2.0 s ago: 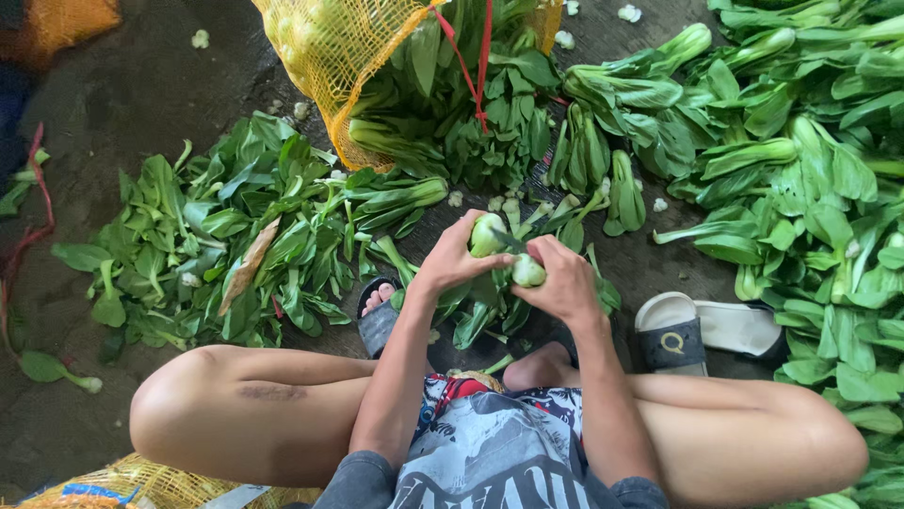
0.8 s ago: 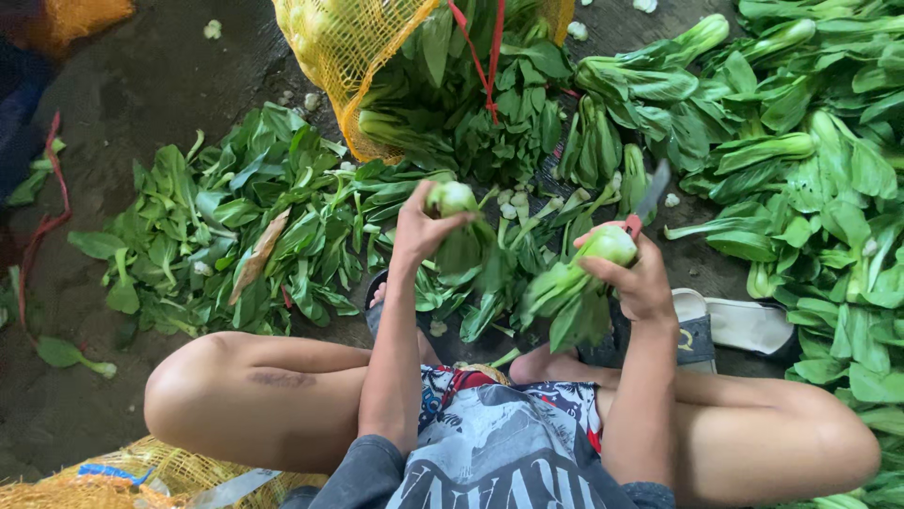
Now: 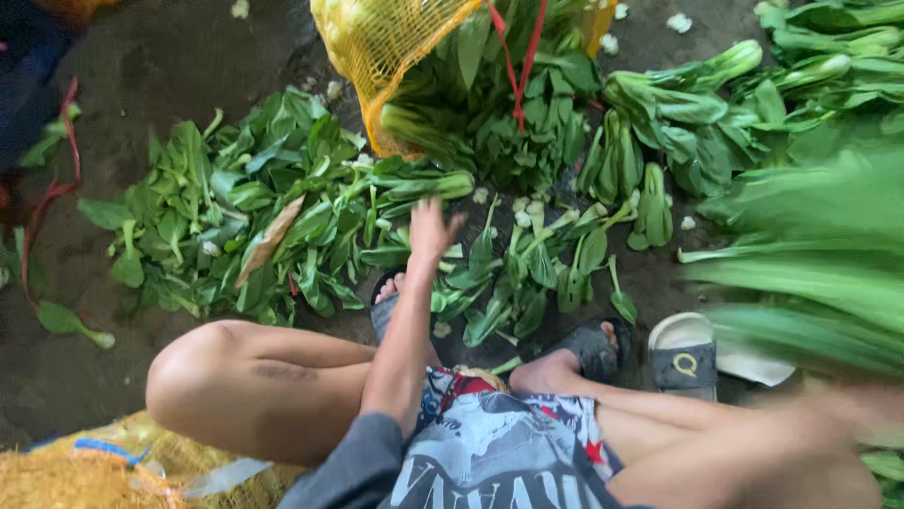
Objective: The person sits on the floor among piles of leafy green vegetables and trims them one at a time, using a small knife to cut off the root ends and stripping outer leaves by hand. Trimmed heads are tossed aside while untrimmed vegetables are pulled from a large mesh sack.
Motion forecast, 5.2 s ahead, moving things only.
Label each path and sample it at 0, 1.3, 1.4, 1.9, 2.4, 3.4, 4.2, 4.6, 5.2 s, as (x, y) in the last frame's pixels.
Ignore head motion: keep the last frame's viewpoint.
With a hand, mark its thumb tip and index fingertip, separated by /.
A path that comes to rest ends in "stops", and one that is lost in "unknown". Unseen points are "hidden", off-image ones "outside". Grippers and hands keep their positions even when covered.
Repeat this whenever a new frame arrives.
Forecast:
red-handled utility knife: hidden (583, 251) (582, 254) (610, 238) (808, 354) (581, 243) (587, 247) outside (828, 329)
bok choy head: (421, 185) (556, 252) (555, 257) (571, 279) hidden hidden hidden hidden hidden
bok choy head: (421, 134) (421, 134) (421, 134) (421, 134) (420, 131) (559, 229) (551, 247) hidden hidden
left hand: (470, 211)/(442, 186) (557, 265)/(552, 254) (552, 268)/(550, 261) (539, 217)/(541, 209) (397, 110)/(402, 117) (568, 248)/(552, 206) (552, 254)/(546, 226) (513, 185)/(486, 163) (483, 172)/(503, 131)
right hand: (790, 289)/(791, 264) (606, 243)/(585, 256) (611, 242)/(593, 255) (571, 264)/(580, 247) (901, 344)/(875, 346) (608, 237)/(594, 251) (578, 260)/(574, 254) outside (833, 300)/(802, 311)

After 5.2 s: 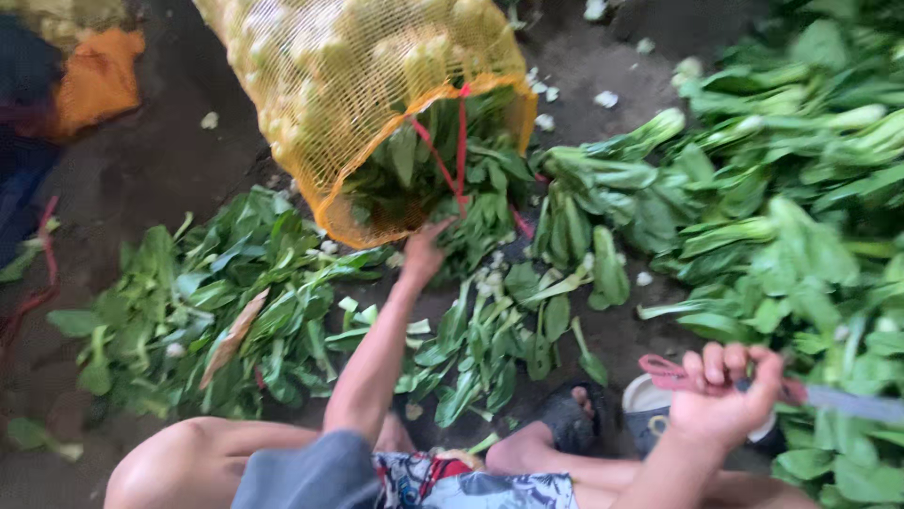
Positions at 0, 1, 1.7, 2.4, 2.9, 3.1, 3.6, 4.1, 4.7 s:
red-handled utility knife: (777, 389) (608, 316) (509, 327) (554, 309) (521, 340) (506, 335) (554, 309) (523, 315) (487, 322)
bunch of bok choy: (477, 219) (408, 322) (379, 324) stops
bok choy head: hidden (419, 271) (472, 324) (521, 339) (530, 357) (522, 358) (539, 338) hidden hidden
bok choy head: hidden hidden hidden (479, 321) (483, 329) (485, 332) (515, 326) hidden hidden
bok choy head: hidden hidden hidden hidden hidden hidden hidden (417, 306) (472, 316)
left hand: (440, 249)/(455, 210) (435, 280)/(421, 266) (488, 340)/(486, 320) (485, 322)/(491, 310) (486, 331)/(495, 325) (491, 333)/(498, 334) (499, 324)/(514, 321) (438, 320)/(437, 288) (485, 332)/(478, 307)
right hand: (775, 358)/(750, 371) (588, 313)/(576, 318) (530, 321)/(518, 327) (510, 330)/(521, 328) (516, 356)/(527, 343) (512, 358)/(523, 345) (515, 336)/(521, 328) (872, 404)/(836, 380) (509, 309)/(507, 323)

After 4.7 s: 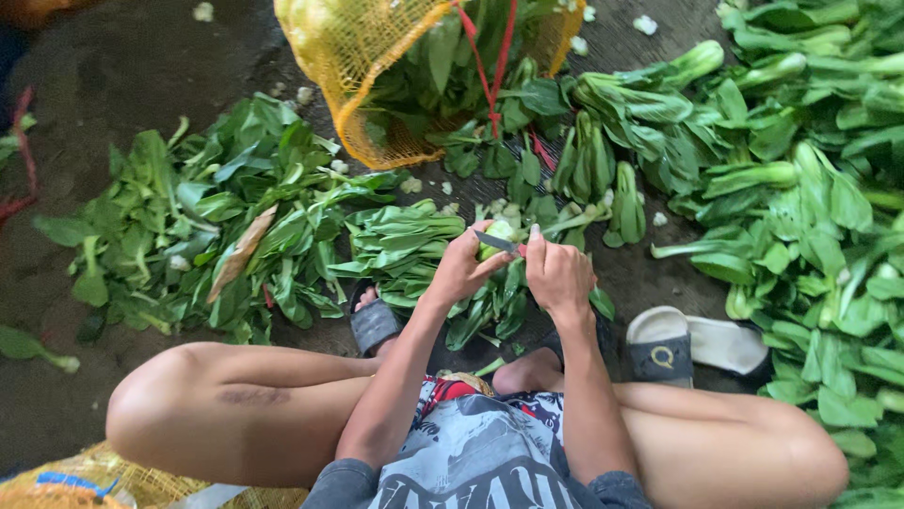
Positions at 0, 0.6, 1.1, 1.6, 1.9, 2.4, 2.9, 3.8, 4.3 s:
red-handled utility knife: (511, 247) (587, 245) (603, 217) (500, 233) (505, 241) (558, 216) (781, 309) (553, 229) (626, 210)
bok choy head: (497, 240) (508, 251) (555, 268) (506, 255) (508, 261) (537, 250) hidden hidden hidden
bok choy head: hidden hidden (434, 232) (477, 233) (488, 235) (516, 241) hidden hidden hidden
bok choy head: hidden hidden hidden hidden hidden hidden (429, 239) (484, 240) (567, 249)
left hand: (509, 257)/(504, 231) (518, 256)/(521, 234) (463, 239)/(450, 208) (493, 242)/(483, 213) (500, 248)/(494, 234) (502, 240)/(511, 209) (447, 254)/(441, 223) (498, 250)/(485, 218) (445, 277)/(437, 254)
right hand: (537, 234)/(531, 250) (557, 249)/(564, 242) (559, 246)/(573, 229) (496, 268)/(513, 242) (503, 269)/(518, 249) (522, 253)/(525, 231) (810, 310)/(813, 286) (543, 226)/(531, 247) (591, 234)/(594, 216)

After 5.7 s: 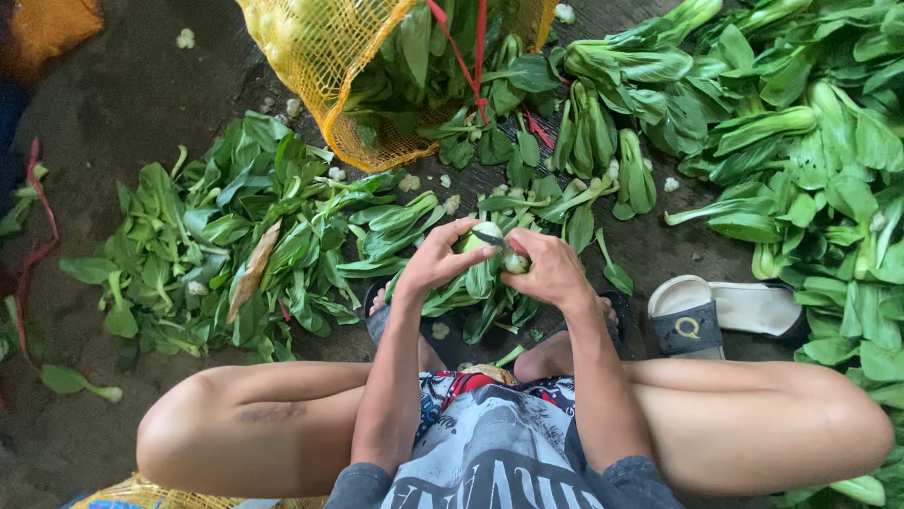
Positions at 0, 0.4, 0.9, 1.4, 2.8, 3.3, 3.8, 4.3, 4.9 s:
red-handled utility knife: (500, 243) (550, 215) (578, 225) (611, 237) (831, 281) (515, 213) (519, 220) (537, 223) (568, 243)
bok choy head: hidden hidden (414, 261) (479, 247) hidden hidden hidden hidden hidden
bok choy head: hidden hidden (405, 221) (405, 221) (399, 218) (471, 211) (505, 220) (512, 236) (546, 298)
left hand: (492, 253)/(492, 235) (485, 228)/(500, 226) (427, 249)/(429, 247) (479, 270)/(476, 262) (445, 204)/(420, 173) (482, 211)/(471, 191) (509, 229)/(509, 212) (495, 224)/(502, 217) (534, 247)/(540, 230)
right hand: (507, 273)/(515, 247) (516, 255)/(522, 233) (846, 271)/(857, 258) (606, 226)/(593, 225) (848, 280)/(843, 264) (524, 213)/(520, 223) (536, 216)/(536, 237) (523, 231)/(527, 230) (567, 261)/(563, 249)

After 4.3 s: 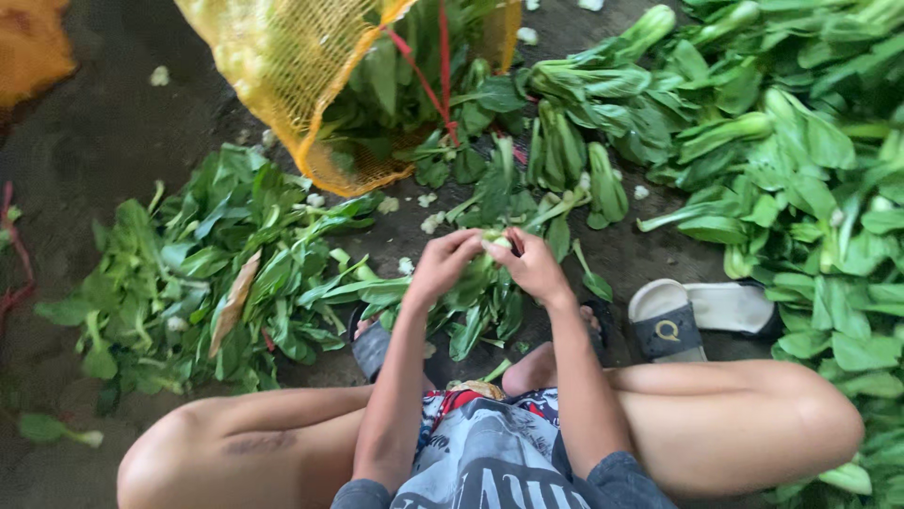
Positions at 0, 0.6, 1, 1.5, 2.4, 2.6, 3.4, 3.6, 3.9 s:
red-handled utility knife: (514, 238) (545, 256) (598, 245) (846, 257) hidden hidden hidden hidden (531, 247)
bok choy head: (492, 252) (528, 311) (579, 315) hidden hidden hidden hidden hidden hidden
pile of loose leaves: (483, 294) (483, 294) (483, 294) (483, 294) (285, 284) (285, 273) (278, 289) stops
bunch of bok choy: (557, 147) (557, 147) (557, 147) (557, 147) (557, 147) (557, 147) (467, 231) (444, 261) (439, 256)
left hand: (474, 241)/(481, 234) (512, 262)/(517, 245) (545, 274)/(553, 263) (450, 235)/(443, 237) (398, 256)/(374, 251) (340, 253)/(319, 257) (376, 245)/(366, 237) (396, 211)/(388, 206) (483, 216)/(438, 206)
right hand: (501, 246)/(505, 245) (546, 274)/(541, 262) (584, 277)/(582, 266) (814, 231)/(809, 228) (274, 256)/(263, 246) (407, 178)/(397, 161) (483, 223)/(499, 207) (552, 181)/(547, 189) (528, 190)/(515, 202)

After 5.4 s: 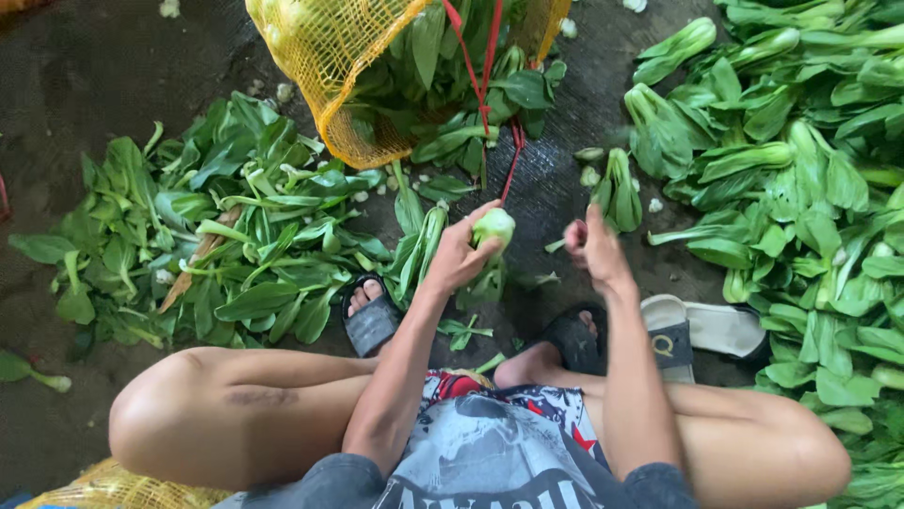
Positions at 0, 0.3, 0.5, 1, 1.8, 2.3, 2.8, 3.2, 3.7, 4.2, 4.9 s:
red-handled utility knife: (582, 238) (538, 229) (542, 227) (855, 335) (537, 241) (562, 237) (847, 326) (753, 273) (717, 260) (671, 239) (633, 231)
bok choy head: (489, 243) (503, 264) (506, 263) hidden hidden hidden hidden hidden hidden hidden hidden
bok choy head: (421, 252) (421, 252) (421, 252) (427, 252) (515, 241) (518, 237) hidden hidden hidden hidden hidden
bunch of bok choy: hidden hidden hidden hidden hidden hidden hidden (428, 34) (458, 8) (438, 34) (450, 86)
left hand: (501, 238)/(499, 204) (508, 238)/(515, 214) (509, 257)/(511, 225) (436, 212)/(400, 204) (520, 257)/(522, 224) (522, 263)/(523, 210) (463, 186)/(439, 165) (459, 28)/(377, 2) (470, 4)/outside (469, 40)/outside (457, 129)/(387, 65)
right hand: (589, 213)/(575, 233) (507, 241)/(508, 231) (509, 244)/(513, 245) outside/(881, 310) (561, 229)/(546, 249) (564, 228)/(550, 239) outside/(898, 323) (783, 252)/(758, 264) (726, 233)/(713, 242) (672, 216)/(665, 222) (622, 211)/(622, 217)

